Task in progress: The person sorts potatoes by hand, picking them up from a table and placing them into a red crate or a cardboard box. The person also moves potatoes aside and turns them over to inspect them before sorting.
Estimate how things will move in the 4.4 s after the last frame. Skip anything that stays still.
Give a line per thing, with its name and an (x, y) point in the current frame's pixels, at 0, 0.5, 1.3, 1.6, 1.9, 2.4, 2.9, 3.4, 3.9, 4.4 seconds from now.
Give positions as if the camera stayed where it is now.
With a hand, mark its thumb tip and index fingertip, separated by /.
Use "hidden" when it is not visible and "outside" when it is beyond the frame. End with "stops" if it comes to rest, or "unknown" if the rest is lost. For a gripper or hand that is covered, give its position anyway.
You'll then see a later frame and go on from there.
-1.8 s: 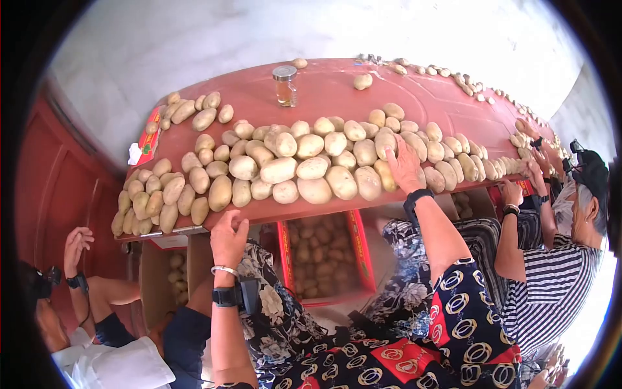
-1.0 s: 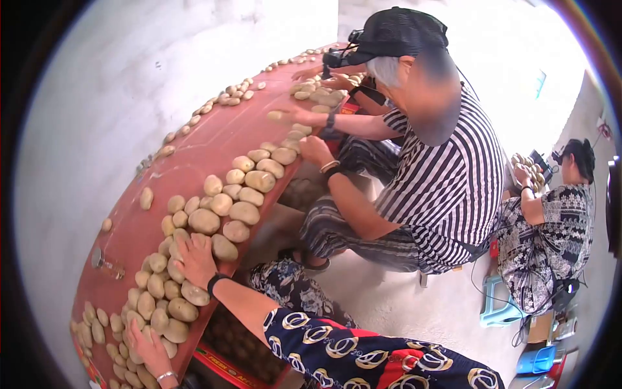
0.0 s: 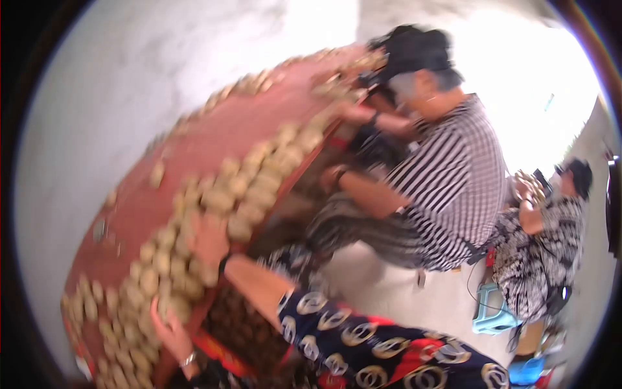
small pale potato: (175, 309) (218, 347) hidden hidden hidden hidden hidden hidden hidden hidden
pale rounded potato: (137, 296) (137, 296) (137, 296) (137, 296) (137, 292) (221, 338) hidden hidden hidden hidden
long pale potato: (152, 316) (152, 316) (152, 316) (152, 316) (152, 316) (152, 316) (152, 316) (150, 311) (148, 313) (134, 332)
left hand: (169, 310)/(155, 297) (219, 342)/(214, 338) (162, 313)/(150, 304) (138, 301)/(118, 288) (147, 297)/(136, 281) (231, 342)/(225, 330) (215, 332)/(208, 321) (160, 311)/(142, 300) (160, 314)/(140, 303) (123, 328)/(122, 324)

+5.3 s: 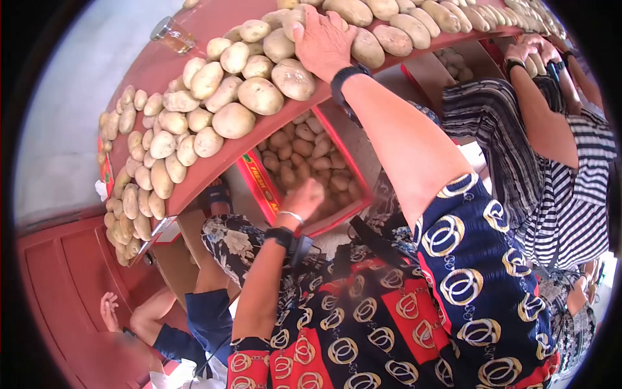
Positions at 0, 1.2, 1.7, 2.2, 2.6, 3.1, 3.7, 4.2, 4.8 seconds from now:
pale oval potato: (234, 57) (234, 52) (232, 77) hidden hidden hidden hidden hidden hidden
blemished oval potato: (255, 30) (255, 30) (255, 30) (255, 30) (255, 30) (254, 31) (257, 88) hidden hidden
left hand: (322, 198)/(314, 184) (247, 56)/(232, 39) (240, 86)/(231, 57) (325, 217)/(325, 208) (333, 165)/(339, 156) (248, 41)/(255, 20) (263, 99)/(261, 75) (326, 216)/(327, 203) (218, 67)/(212, 47)
right hand: (295, 27)/(307, 12) (292, 24)/(305, 10) (290, 27)/(304, 8) (291, 27)/(306, 5) (292, 26)/(306, 5) (289, 24)/(304, 6) (290, 20)/outside (292, 27)/(304, 5) (293, 26)/(306, 11)

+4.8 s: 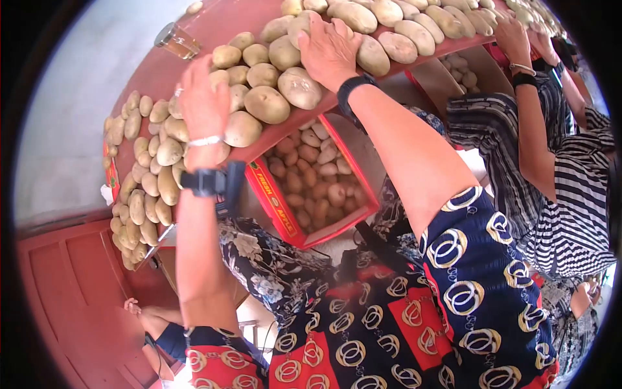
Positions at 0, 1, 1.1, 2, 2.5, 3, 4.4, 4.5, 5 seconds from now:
yellowish oval potato: (216, 83) (297, 171) hidden hidden hidden hidden hidden hidden hidden
smooth yellow potato: (199, 80) (199, 80) (199, 80) (202, 77) (217, 97) hidden hidden hidden hidden
rough oblong potato: (185, 109) (185, 109) (185, 109) (185, 109) (185, 109) (185, 109) (258, 168) (295, 190) hidden
left hand: (225, 80)/(218, 58) (293, 166)/(292, 151) (314, 168)/(312, 163) (211, 80)/(195, 61) (229, 105)/(216, 76) (332, 219)/(336, 209) (265, 181)/(257, 156) (300, 202)/(298, 182) (311, 205)/(312, 195)

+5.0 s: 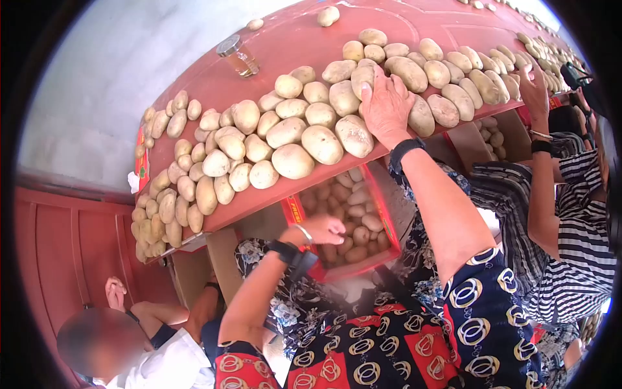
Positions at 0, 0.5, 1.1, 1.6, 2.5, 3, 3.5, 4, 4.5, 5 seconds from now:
round yellow potato: (289, 86) (290, 85) (234, 177) (223, 202) (221, 191) (222, 190) (223, 190) (222, 189) (219, 186) (215, 172)
tan oval potato: (302, 75) (302, 75) (302, 75) (302, 75) (295, 84) (301, 87) (300, 89) (293, 86) stops
left hand: (341, 243)/(343, 233) (303, 97)/(281, 67) (233, 171)/(227, 161) (230, 190)/(212, 192) (224, 182)/(210, 182) (223, 183)/(210, 181) (223, 182)/(210, 180) (225, 182)/(210, 181) (223, 179)/(209, 177) (212, 164)/(202, 168)
right hand: (364, 88)/(378, 66) (364, 89)/(379, 69) (362, 92)/(377, 69) (335, 81)/(345, 48) (298, 91)/(286, 86) (283, 84)/(282, 75) (281, 92)/(285, 82) (276, 84)/(276, 62) (335, 123)/(340, 92) (340, 123)/(344, 92)

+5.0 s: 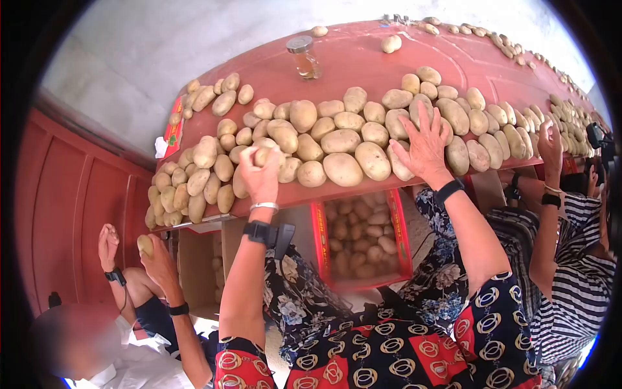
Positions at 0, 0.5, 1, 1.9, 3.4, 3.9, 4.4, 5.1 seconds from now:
round yellow potato: (265, 157) (285, 155) (286, 154) (286, 154) (288, 155) (289, 154) (289, 160) (289, 160)
left hand: (269, 147)/(255, 148) (282, 148)/(276, 139) (263, 173)/(251, 161) (253, 164)/(250, 159) (277, 187)/(260, 160) (276, 188)/(248, 164) (293, 170)/(266, 147) (297, 178)/(266, 153)

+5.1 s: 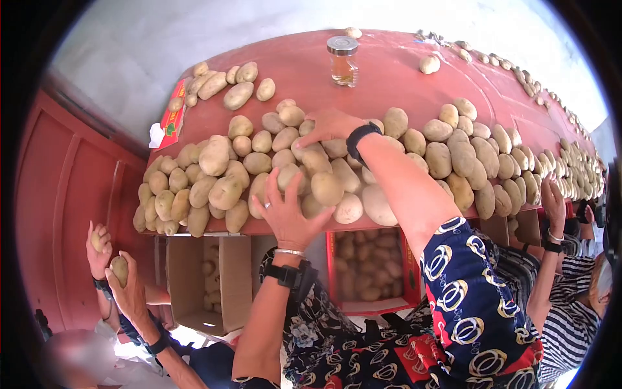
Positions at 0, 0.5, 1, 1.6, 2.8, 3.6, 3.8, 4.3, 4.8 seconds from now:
round yellow potato: (327, 189) (327, 189) (327, 189) (328, 184) (363, 130) stops
round whitish potato: (291, 179) (291, 180) (293, 179) (293, 178) (291, 178) (288, 173) (281, 168) (335, 153) (336, 136)
left hand: (331, 207)/(300, 174) (327, 207)/(292, 170) (321, 195)/(308, 170) (323, 193)/(289, 166) (305, 191)/(279, 167) (302, 178)/(272, 169) (294, 171)/(266, 166) (319, 141)/(320, 140) (365, 159)/(363, 136)
right hand: (300, 148)/(310, 118) (356, 133)/(361, 106) (368, 208)/(370, 189) (344, 206)/(333, 180) (367, 143)/(359, 112) (375, 222)/(369, 189) (376, 223)/(371, 191) stops

